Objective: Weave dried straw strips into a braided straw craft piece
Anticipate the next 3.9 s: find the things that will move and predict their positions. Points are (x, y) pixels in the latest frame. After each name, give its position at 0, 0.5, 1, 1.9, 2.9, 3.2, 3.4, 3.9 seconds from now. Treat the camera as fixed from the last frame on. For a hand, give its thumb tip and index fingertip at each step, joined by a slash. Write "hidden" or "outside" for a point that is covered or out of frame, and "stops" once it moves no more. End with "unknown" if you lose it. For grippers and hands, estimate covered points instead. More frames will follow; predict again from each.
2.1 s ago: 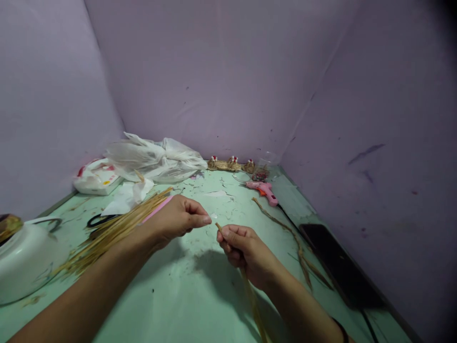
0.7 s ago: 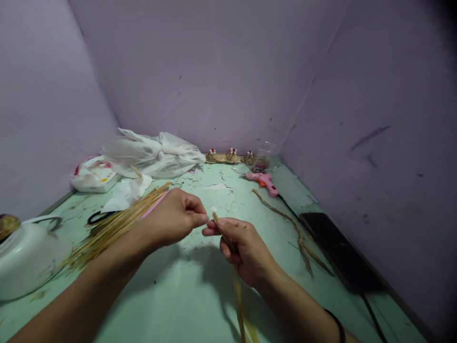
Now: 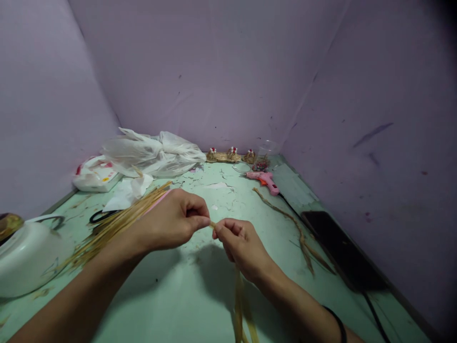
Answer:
small tied bunch of dried straw strips: (239, 282) (235, 270) (241, 282) (241, 265) (240, 265) (242, 269) (243, 266) (241, 270)
left hand: (210, 220)/(204, 228) (214, 218)/(215, 230) (213, 221)/(207, 230) (224, 220)/(220, 234) (223, 217)/(219, 224) (222, 223)/(220, 236) (222, 219)/(219, 225) (224, 217)/(219, 223)
right hand: (214, 229)/(214, 239) (223, 216)/(221, 230) (218, 235)/(217, 249) (229, 214)/(229, 227) (228, 218)/(227, 229) (225, 223)/(227, 235) stops

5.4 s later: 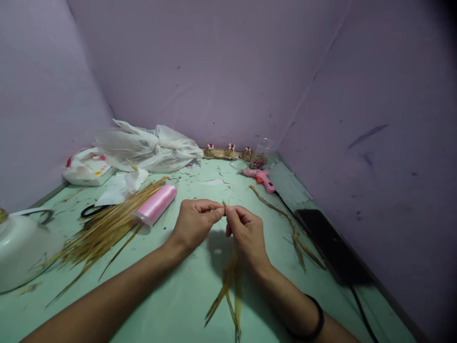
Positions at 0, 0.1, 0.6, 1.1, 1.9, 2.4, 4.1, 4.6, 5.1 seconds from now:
small tied bunch of dried straw strips: (232, 267) (233, 270) (227, 267) (228, 273) (239, 286) (243, 289) hidden hidden (242, 261)
left hand: (226, 210)/(227, 213) (225, 209)/(224, 214) (214, 207)/(207, 208) (213, 206)/(210, 212) (213, 217)/(211, 221) (214, 233)/(214, 233) unknown
right hand: (227, 208)/(223, 222) (226, 211)/(221, 225) (222, 214)/(218, 220) (226, 211)/(231, 209) (219, 230)/(217, 227) (219, 238)/(220, 239) unknown

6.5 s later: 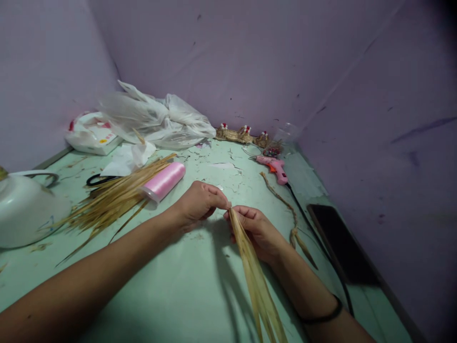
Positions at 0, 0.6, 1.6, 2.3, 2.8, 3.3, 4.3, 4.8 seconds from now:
small tied bunch of dried straw strips: (253, 272) (243, 272) (261, 273) (252, 280) (243, 264) (251, 275) (276, 273) (261, 275)
left hand: (231, 205)/(229, 208) (226, 204)/(226, 207) (230, 202)/(226, 206) (228, 206)/(228, 210) (226, 199)/(223, 200) (234, 208)/(229, 213) (231, 208)/(228, 214) (233, 212)/(238, 215)
right hand: (232, 213)/(228, 217) (244, 204)/(242, 204) (237, 216)/(239, 208) (235, 218)/(229, 216) (253, 199)/(248, 197) (237, 213)/(237, 224) (238, 212)/(238, 214) (239, 213)/(236, 210)

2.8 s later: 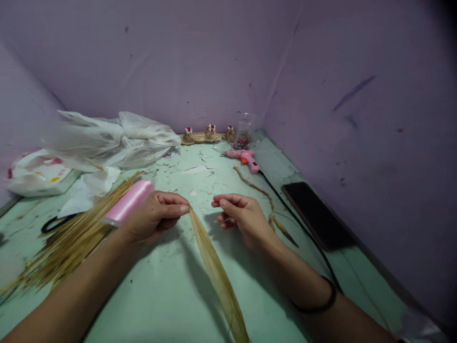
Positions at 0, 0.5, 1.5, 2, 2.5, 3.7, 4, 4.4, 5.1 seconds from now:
small tied bunch of dried straw strips: (216, 272) (225, 281) (248, 270) (237, 276) (255, 265) (207, 268) (203, 269) (203, 268) (205, 274)
left hand: (189, 209)/(188, 211) (201, 215)/(198, 221) (197, 216)/(197, 222) (201, 220)/(207, 221) (161, 198)/(163, 190) (195, 208)/(192, 209) (196, 212)/(195, 213) (197, 213)/(194, 215) (204, 219)/(199, 222)
right hand: (219, 200)/(215, 199) (203, 220)/(206, 231) (204, 218)/(208, 220) (208, 218)/(206, 215) (213, 211)/(212, 208) (228, 194)/(221, 199) (220, 202)/(214, 205) (200, 227)/(202, 230) (213, 217)/(212, 222)

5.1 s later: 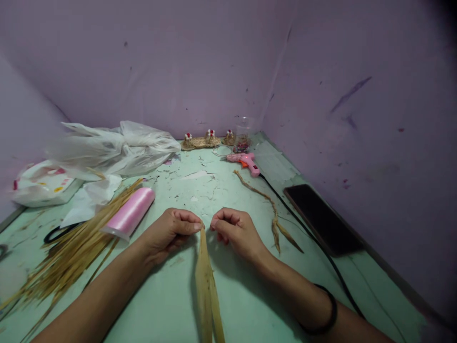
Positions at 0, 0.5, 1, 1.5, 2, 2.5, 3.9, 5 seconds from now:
small tied bunch of dried straw strips: (206, 284) (199, 285) (190, 290) (191, 285) (191, 286) (189, 288) (195, 289) (186, 292)
left hand: (204, 226)/(200, 229) (200, 241)/(200, 245) (185, 238)/(177, 246) (198, 221)/(198, 227) (217, 208)/(222, 202) (192, 239)/(197, 244) (198, 235)/(204, 237) (189, 240)/(196, 240)
right hand: (213, 224)/(212, 229) (207, 235)/(205, 238) (196, 240)/(208, 234) (199, 240)/(202, 236) (198, 240)/(201, 243) (193, 238)/(203, 238) (208, 237)/(204, 240) (198, 240)/(190, 247)

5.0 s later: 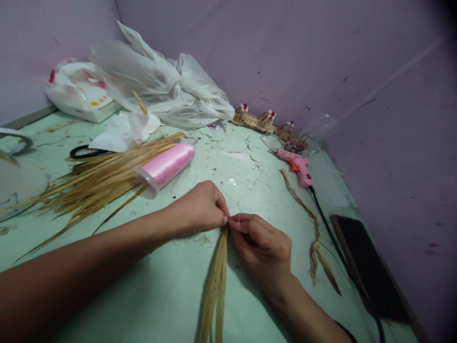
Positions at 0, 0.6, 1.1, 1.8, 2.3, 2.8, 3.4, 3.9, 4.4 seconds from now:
small tied bunch of dried straw strips: (216, 281) (211, 287) (210, 289) (211, 289) (217, 283) stops
left hand: (224, 222)/(228, 225) (223, 223)/(224, 228) (217, 224)/(218, 230) (218, 224)/(219, 231) (229, 207)/(219, 213) (214, 185)/(208, 184) (235, 225)/(227, 235) (232, 258)/(225, 275) (248, 278)/(234, 292)
right hand: (238, 229)/(229, 232) (241, 225)/(230, 228) (240, 229)/(231, 233) (237, 230)/(235, 232) (264, 213)/(281, 190) (317, 204)/(331, 186) (266, 237)/(262, 227) (243, 270)/(248, 282) (249, 275)/(253, 290)

